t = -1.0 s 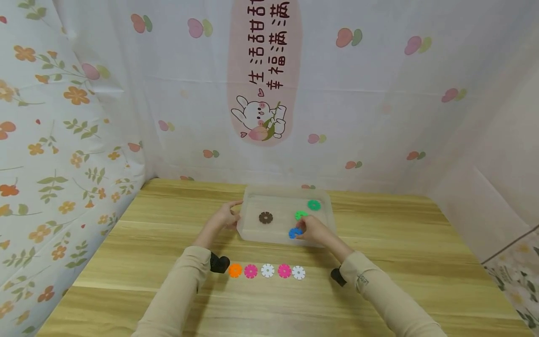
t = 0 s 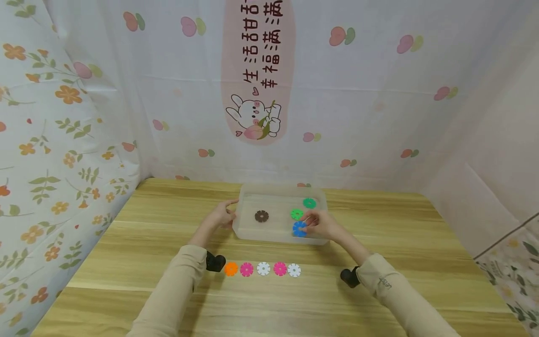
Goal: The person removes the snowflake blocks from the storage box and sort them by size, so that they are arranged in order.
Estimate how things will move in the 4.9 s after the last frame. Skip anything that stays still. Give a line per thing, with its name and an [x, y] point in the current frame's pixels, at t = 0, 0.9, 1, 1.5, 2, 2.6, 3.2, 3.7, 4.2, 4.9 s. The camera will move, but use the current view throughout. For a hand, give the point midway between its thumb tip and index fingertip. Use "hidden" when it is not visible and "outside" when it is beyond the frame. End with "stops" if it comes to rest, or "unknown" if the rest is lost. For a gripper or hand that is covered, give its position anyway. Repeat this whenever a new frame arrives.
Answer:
blue snowflake block: [300, 229] [310, 256] [310, 264] [312, 272] stops
light green snowflake block: [296, 214] [296, 214] [296, 214] [296, 214] [296, 214] [296, 214] [296, 214] [296, 215] [296, 219] [304, 222]
right hand: [306, 227] [315, 254] [315, 260] [316, 268] [315, 265] [307, 227] [301, 217] [299, 219] [300, 220] [308, 220]

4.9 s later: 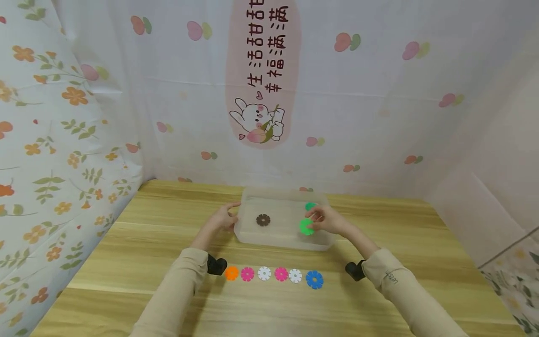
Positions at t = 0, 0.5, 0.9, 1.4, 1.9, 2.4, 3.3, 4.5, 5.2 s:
light green snowflake block: [307, 227] [318, 240] [327, 258] [332, 277] stops
dark green snowflake block: [311, 207] [311, 207] [311, 207] [311, 207] [311, 207] [311, 207] [311, 207] [316, 216] [320, 220]
right hand: [310, 224] [324, 238] [331, 257] [336, 275] [334, 273] [332, 255] [313, 210] [319, 214] [325, 218]

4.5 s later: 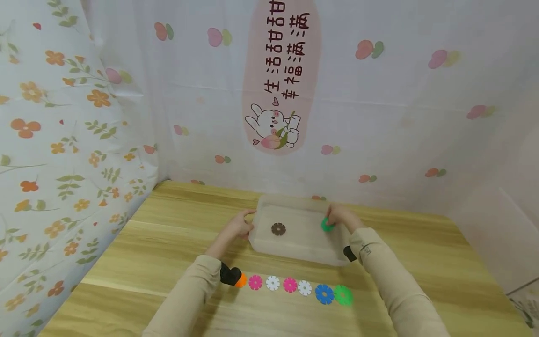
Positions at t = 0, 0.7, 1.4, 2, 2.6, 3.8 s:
dark green snowflake block: [328, 225] [334, 231] [360, 271] [367, 293] [366, 293] hidden
right hand: [330, 222] [339, 228] [362, 268] [369, 291] [368, 288] [279, 228]

